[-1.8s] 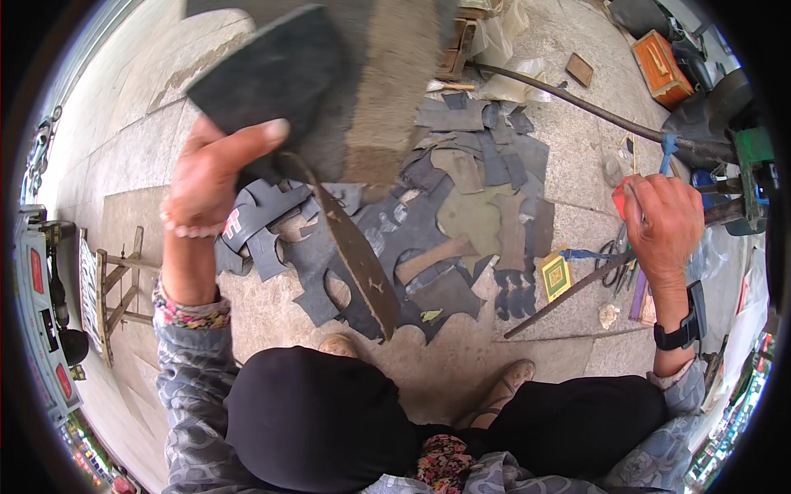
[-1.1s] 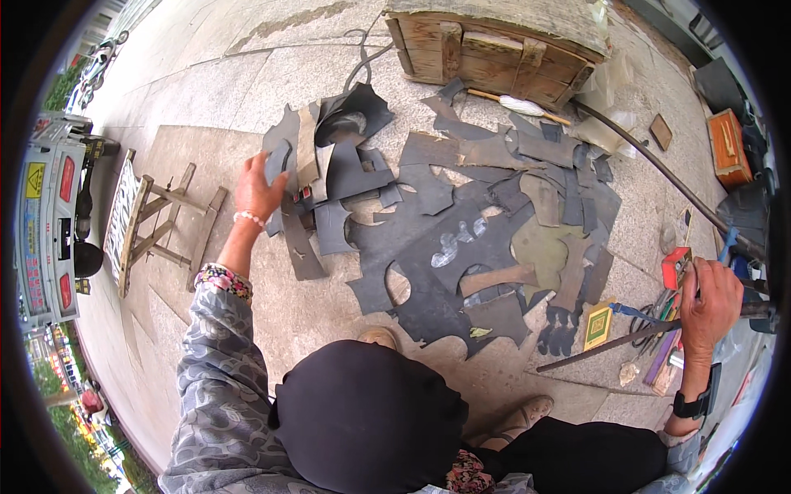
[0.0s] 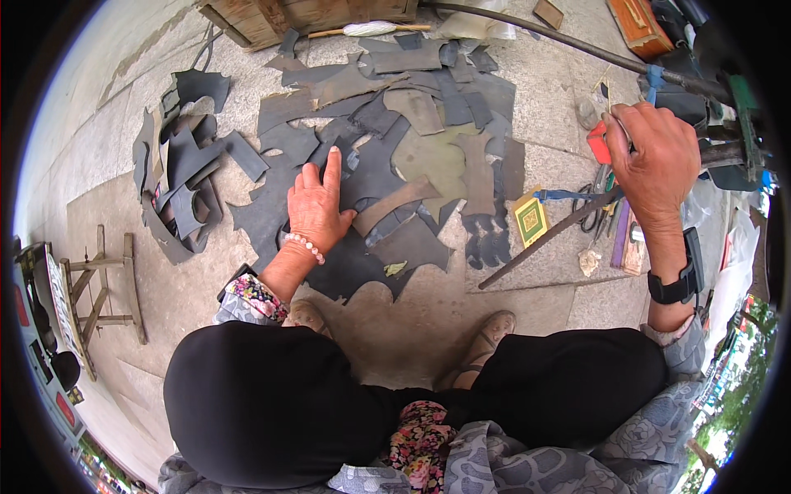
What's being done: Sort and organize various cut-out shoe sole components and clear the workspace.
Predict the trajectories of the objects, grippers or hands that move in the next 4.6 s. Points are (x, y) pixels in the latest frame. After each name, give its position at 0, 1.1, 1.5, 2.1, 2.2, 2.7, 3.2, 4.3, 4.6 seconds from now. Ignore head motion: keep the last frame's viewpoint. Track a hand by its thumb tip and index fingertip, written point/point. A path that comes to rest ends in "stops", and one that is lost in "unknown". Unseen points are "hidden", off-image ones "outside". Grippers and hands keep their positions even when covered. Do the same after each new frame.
large black rubber sheet with white smudges: (352, 198) (161, 215) (178, 177) (150, 197) stops
long dark sheet with curved cut-outs: hidden (291, 196) (291, 196) (297, 186) (278, 186) (168, 188) (155, 183) stops
bunch of dark grey rubber strips: hidden (285, 226) (285, 226) (285, 226) (285, 226) (285, 226) (314, 223) (274, 218) (190, 205)
left hand: (346, 214)/(334, 150) (119, 214)/(117, 175) (172, 208)/(155, 175) (274, 237)/(267, 202) (246, 239)/(248, 209) (128, 206)/(121, 192) (325, 205)/(281, 168) (270, 194)/(251, 145) (174, 183)/(162, 137)

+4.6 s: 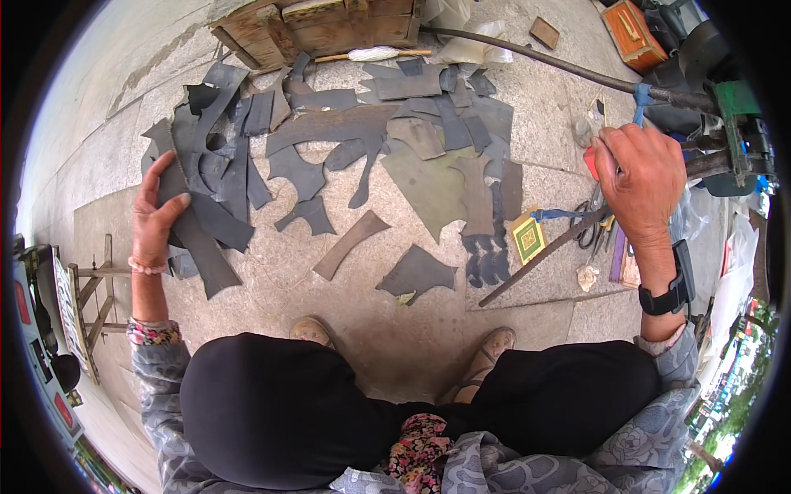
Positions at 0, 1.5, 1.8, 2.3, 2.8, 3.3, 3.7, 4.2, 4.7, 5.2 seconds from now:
bunch of dark grey rubber strips: (201, 222) (190, 186) (190, 186) (190, 186) (190, 186) hidden hidden hidden hidden hidden
long wide brown rubber strip: (331, 125) (331, 125) (333, 123) (333, 150) (284, 141) (218, 137) stops
bunch of brown and grey rectangular scraps: hidden (401, 82) (401, 82) (401, 82) (401, 82) (401, 82) (417, 91) (416, 140) (354, 144) (295, 141)
left hand: (186, 200)/(174, 154) (398, 264)/(401, 250) (327, 142)/(335, 112) (323, 183)/(344, 144) (259, 164)/(267, 135) (282, 139)/(275, 90) (417, 126)/(447, 77) (414, 154)/(435, 141) (340, 156)/(347, 145) (286, 148)/(282, 137)
right hand: (607, 145)/(611, 137) (591, 193)/(596, 184) (603, 271)/(606, 257) (629, 197)/(652, 158) (631, 179)/(619, 175) (630, 181)/(616, 177) (626, 184)/(610, 181) (624, 181)/(609, 178) (625, 179)/(609, 174) (629, 174)/(614, 170)

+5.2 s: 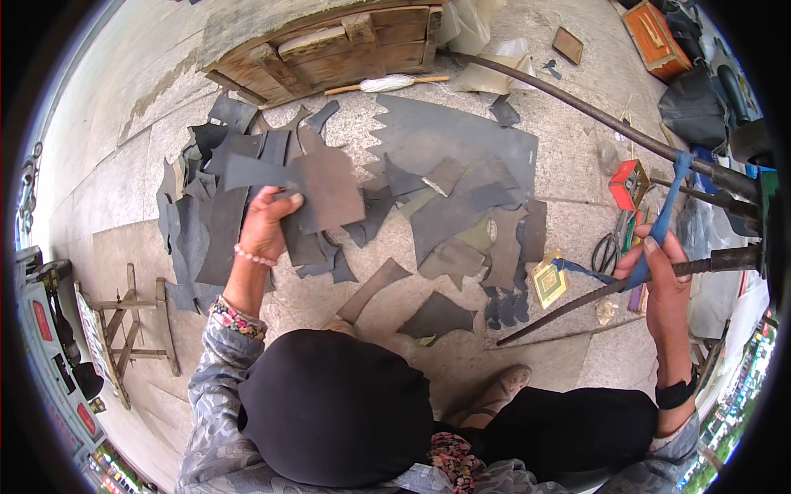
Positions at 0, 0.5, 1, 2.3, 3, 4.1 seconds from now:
bunch of brown and grey rectangular scraps: (309, 191) (225, 189) (225, 189) (225, 189) hidden hidden
bunch of grey and khaki scraps: (455, 212) (455, 212) (454, 222) (326, 179) (231, 214) (231, 214)
left hand: (299, 200)/(295, 186) (330, 246)/(332, 237) (456, 232)/(463, 179) (316, 188)/(316, 177) (405, 246)/(410, 199) (401, 294)/(404, 274)

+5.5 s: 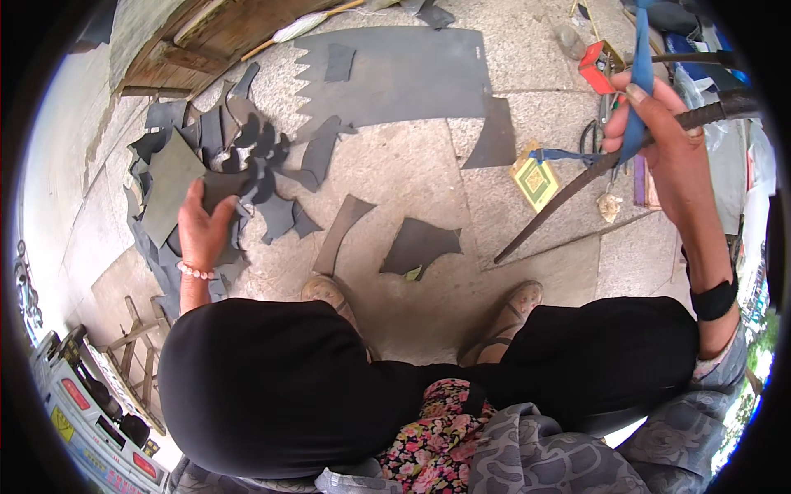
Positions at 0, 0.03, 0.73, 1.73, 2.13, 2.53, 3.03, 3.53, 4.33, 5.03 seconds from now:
bunch of black heel pieces and brown offcut: (245, 167) (233, 170) (212, 166) (212, 166) (212, 166) (212, 166) (212, 166) (212, 166) hidden hidden
large grey printed sheet with zigzag edge: (393, 77) (393, 77) (393, 77) (393, 77) (397, 83) (404, 106) (410, 104) (424, 11) (363, 77) (217, 168)
left hand: (228, 201)/(209, 175) (220, 206)/(200, 179) (405, 255)/(412, 220) (388, 145)/(392, 107) (346, 79)/(342, 33) (346, 101)/(333, 75) (304, 144)/(305, 134) (348, 46)/(353, 39) (251, 135)/(268, 104) (196, 242)/(192, 211)
right hand: (635, 90)/(611, 82) (635, 90)/(611, 81) (634, 95)/(613, 88) (623, 109)/(604, 100) (630, 111)/(610, 107) (628, 108)/(609, 101) (629, 102)/(609, 98) (625, 97)/(605, 93) stops

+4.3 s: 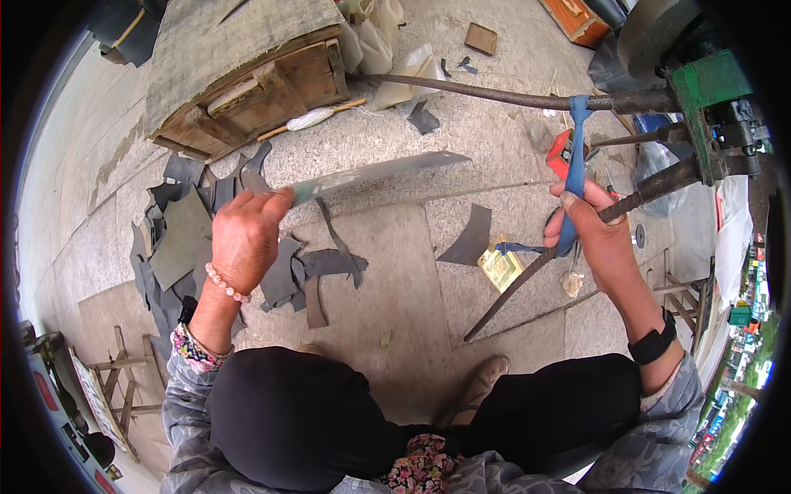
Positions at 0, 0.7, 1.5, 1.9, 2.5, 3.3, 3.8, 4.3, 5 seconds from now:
large grey printed sheet with zigzag edge: (365, 175) (231, 230) stops
dark brown flared rubber piece: (470, 240) (470, 240) (476, 232) (475, 221) (300, 235) (307, 238) stops
small dark rubber scrap: (423, 119) (423, 119) (423, 119) (423, 119) (423, 119) (423, 118) (423, 132) (507, 170) (507, 170)
left hand: (273, 215)/(290, 193) (205, 293)/(206, 265) (448, 255)/(458, 243) (443, 246)/(454, 232) (260, 240)/(256, 216) stops
right hand: (569, 194)/(554, 190) (570, 193)/(555, 189) (569, 204)/(554, 200) (566, 187)/(552, 184) (463, 331)/(478, 304) (429, 130)/(442, 118) (420, 139)/(437, 135) (468, 176)/(473, 172) (474, 151)/(476, 151)

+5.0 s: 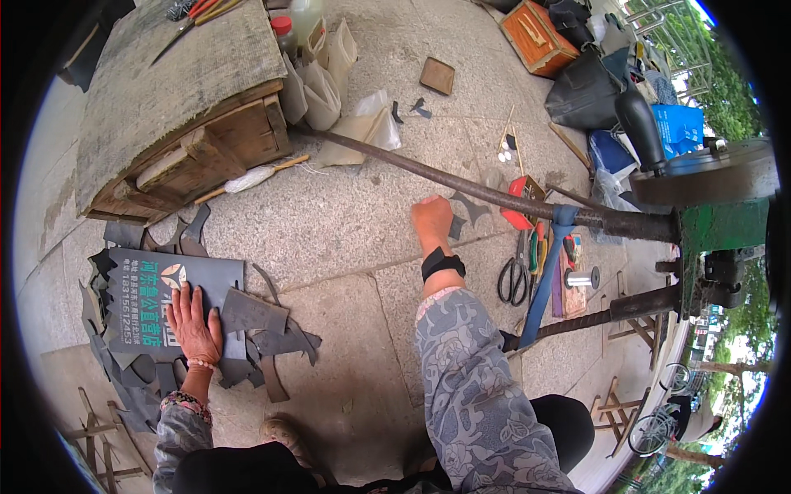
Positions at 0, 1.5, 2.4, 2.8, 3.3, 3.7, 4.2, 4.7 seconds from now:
left hand: (207, 313)/(192, 289) (261, 479)/(253, 468) outside (158, 465)/(164, 448) unknown
right hand: (416, 205)/(418, 204) (355, 387)/(350, 383) outside outside/(602, 493) unknown

